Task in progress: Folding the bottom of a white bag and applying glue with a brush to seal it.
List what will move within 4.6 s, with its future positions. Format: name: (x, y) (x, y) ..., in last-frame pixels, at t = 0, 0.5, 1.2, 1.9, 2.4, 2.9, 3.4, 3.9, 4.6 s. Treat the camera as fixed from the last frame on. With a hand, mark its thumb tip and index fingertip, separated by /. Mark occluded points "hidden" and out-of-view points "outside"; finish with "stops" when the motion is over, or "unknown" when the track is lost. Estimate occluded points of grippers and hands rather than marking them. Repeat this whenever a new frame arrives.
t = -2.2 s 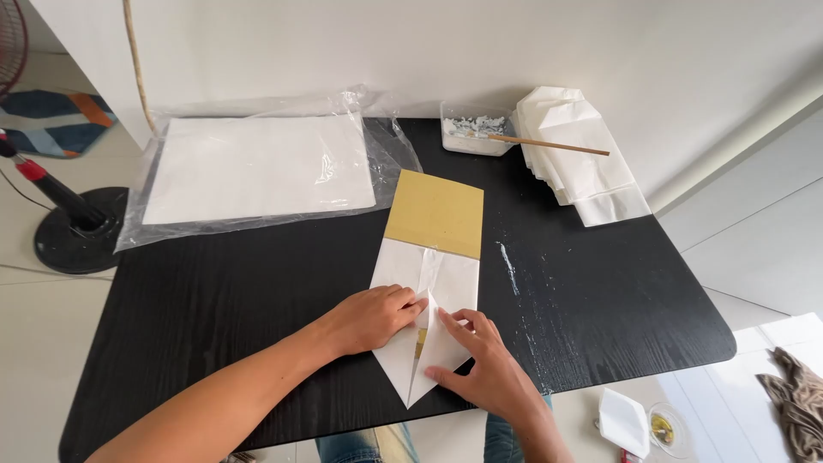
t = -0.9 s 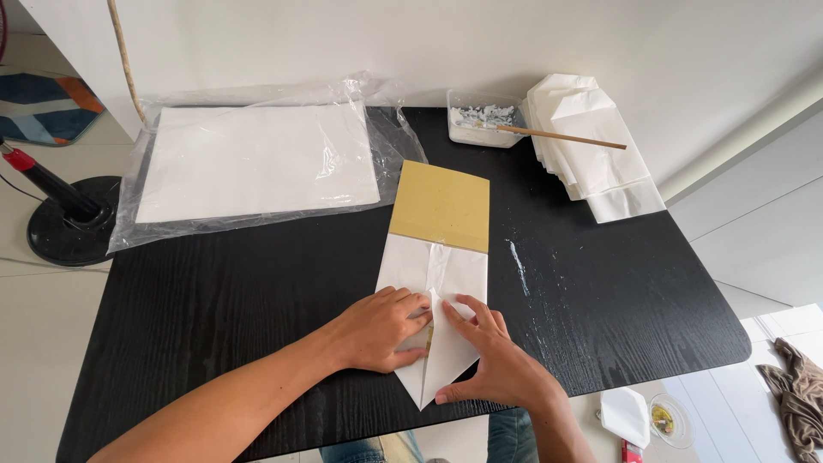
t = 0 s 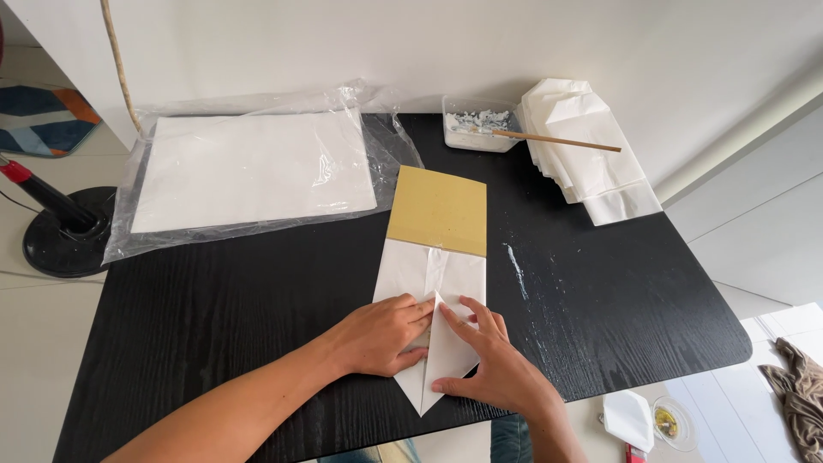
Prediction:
white paper bag with yellow cardboard insert: (432, 300) (433, 300) (434, 301) (433, 298) (430, 300) (433, 294) (432, 295) (436, 299) (439, 316)
left hand: (425, 356)/(434, 314) (427, 354)/(430, 318) (421, 385)/(428, 313) (415, 403)/(432, 300) (395, 378)/(415, 304) (405, 389)/(425, 298) (409, 405)/(428, 294) (426, 418)/(428, 298) (446, 449)/(406, 316)
right hand: (431, 386)/(440, 307) (432, 397)/(444, 311) (419, 410)/(443, 300) (423, 414)/(447, 300) (461, 371)/(465, 332) (436, 384)/(450, 317) (413, 413)/(439, 294) (429, 424)/(444, 293) (435, 380)/(458, 305)

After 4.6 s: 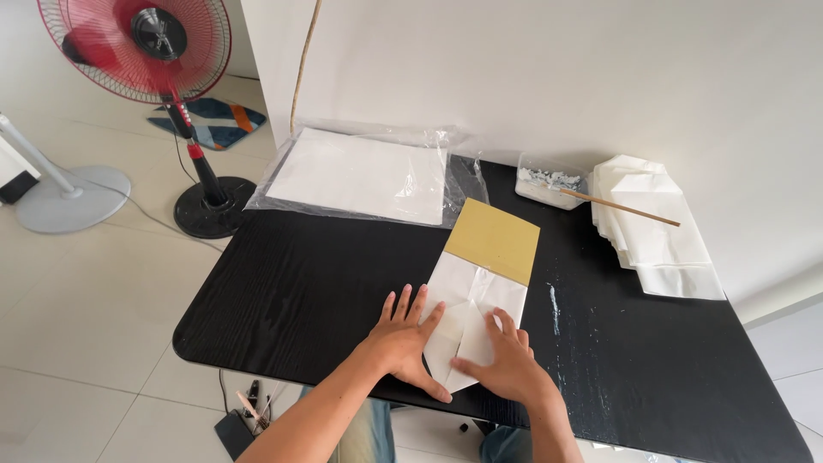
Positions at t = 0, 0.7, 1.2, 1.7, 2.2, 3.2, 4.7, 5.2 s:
left hand: (446, 405)/(443, 302) (431, 325)/(424, 299) (430, 320)/(424, 313) (435, 322)/(432, 305) (454, 305)/(456, 300) (452, 327)/(456, 329) (443, 307)/(451, 301) (451, 313)/(455, 313)
right hand: (453, 362)/(489, 313) (478, 338)/(490, 328) (481, 328)/(489, 322) (484, 327)/(487, 315) (485, 321)/(489, 315) (479, 327)/(490, 322) (496, 316)/(493, 309) (497, 323)/(492, 318)

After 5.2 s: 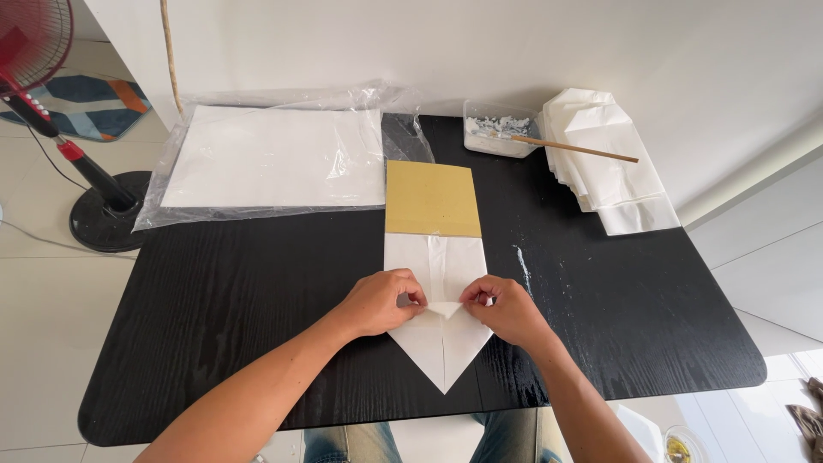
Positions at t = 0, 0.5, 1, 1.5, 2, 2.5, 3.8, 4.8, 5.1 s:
wooden-handled glue brush: (564, 147) (564, 147) (564, 147) (564, 147) (564, 147) (564, 147) (561, 128) (535, 129) (528, 129)
left hand: (418, 310)/(423, 308) (420, 316)/(419, 318) (434, 317)/(431, 312) (444, 377)/(438, 327) (439, 364)/(439, 337) (428, 352)/(429, 309) (436, 309)/(428, 310) (437, 306)/(421, 306) (436, 305)/(420, 304)
right hand: (470, 309)/(463, 304) (455, 308)/(458, 302) (450, 316)/(459, 309) (441, 340)/(460, 311) (438, 349)/(459, 315) (545, 234)/(551, 225) (604, 117)/(592, 118) (558, 126)/(552, 127) (556, 130)/(547, 127)

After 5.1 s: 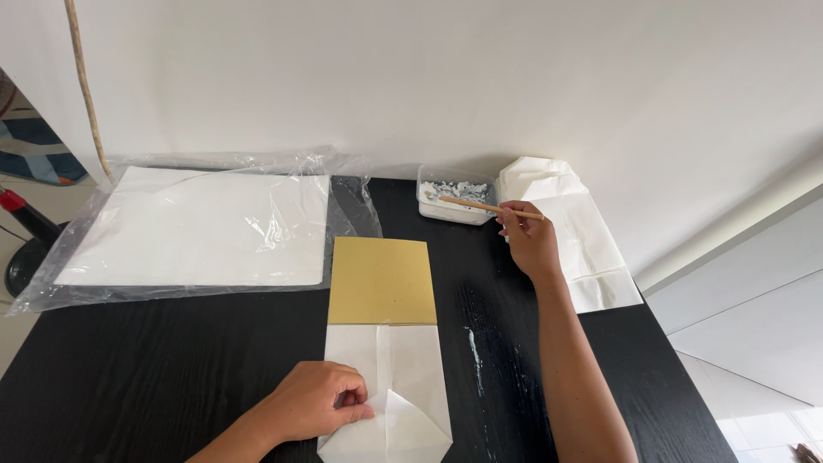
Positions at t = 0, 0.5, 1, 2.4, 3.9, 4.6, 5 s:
wooden-handled glue brush: (484, 206) (491, 207) (552, 206) (439, 316) (513, 331) outside (499, 456)
left hand: (372, 414)/(353, 412) (371, 411)/(351, 410) (369, 405)/(352, 408) (382, 422)/(380, 330) (380, 420)/(380, 333) (379, 426)/(381, 335) (380, 432)/(386, 339)
right hand: (508, 212)/(501, 208) (516, 210)/(508, 209) (629, 182)/(598, 203) (442, 290)/(459, 301) (551, 299)/(542, 310) outside outside

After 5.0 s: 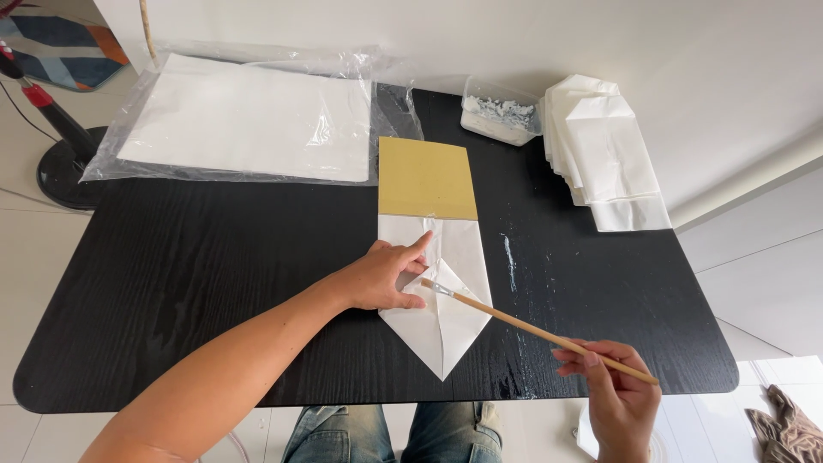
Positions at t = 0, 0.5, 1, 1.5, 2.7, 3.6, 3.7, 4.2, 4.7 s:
wooden-handled glue brush: (536, 331) (549, 323) (564, 317) (526, 316) (540, 322) (560, 321) (536, 319) (548, 317) (582, 325)
right hand: (586, 351)/(579, 347) (599, 339)/(593, 337) (623, 337)/(619, 336) (579, 330)/(574, 329) (594, 338)/(591, 338) (616, 342)/(613, 338) (589, 335)/(586, 332) (596, 330)/(594, 331) (636, 345)/(636, 343)

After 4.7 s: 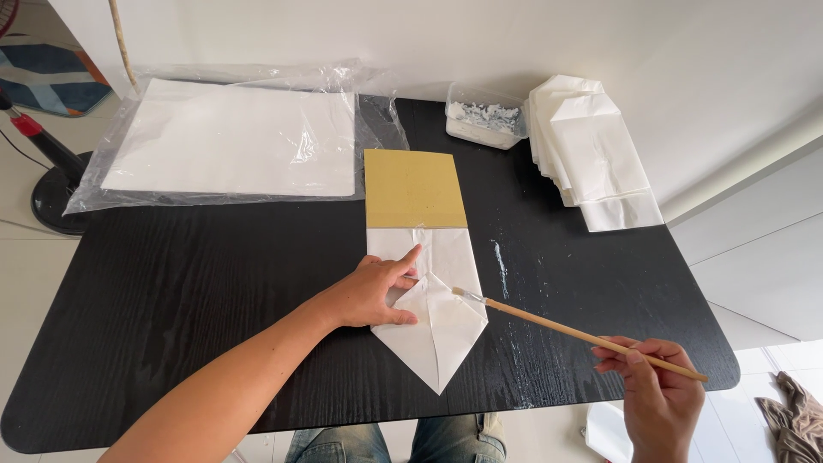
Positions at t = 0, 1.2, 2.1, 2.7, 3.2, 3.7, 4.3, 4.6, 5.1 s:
wooden-handled glue brush: (575, 333) (542, 324) (555, 324) (560, 316) (550, 305) (534, 321) (540, 306) (542, 307) (561, 302)
right hand: (630, 351)/(630, 350) (593, 340)/(590, 340) (613, 342)/(608, 342) (617, 337)/(613, 337) (604, 320)/(602, 318) (585, 330)/(581, 330) (590, 317)/(588, 317) (595, 320)/(596, 319) (622, 322)/(620, 320)

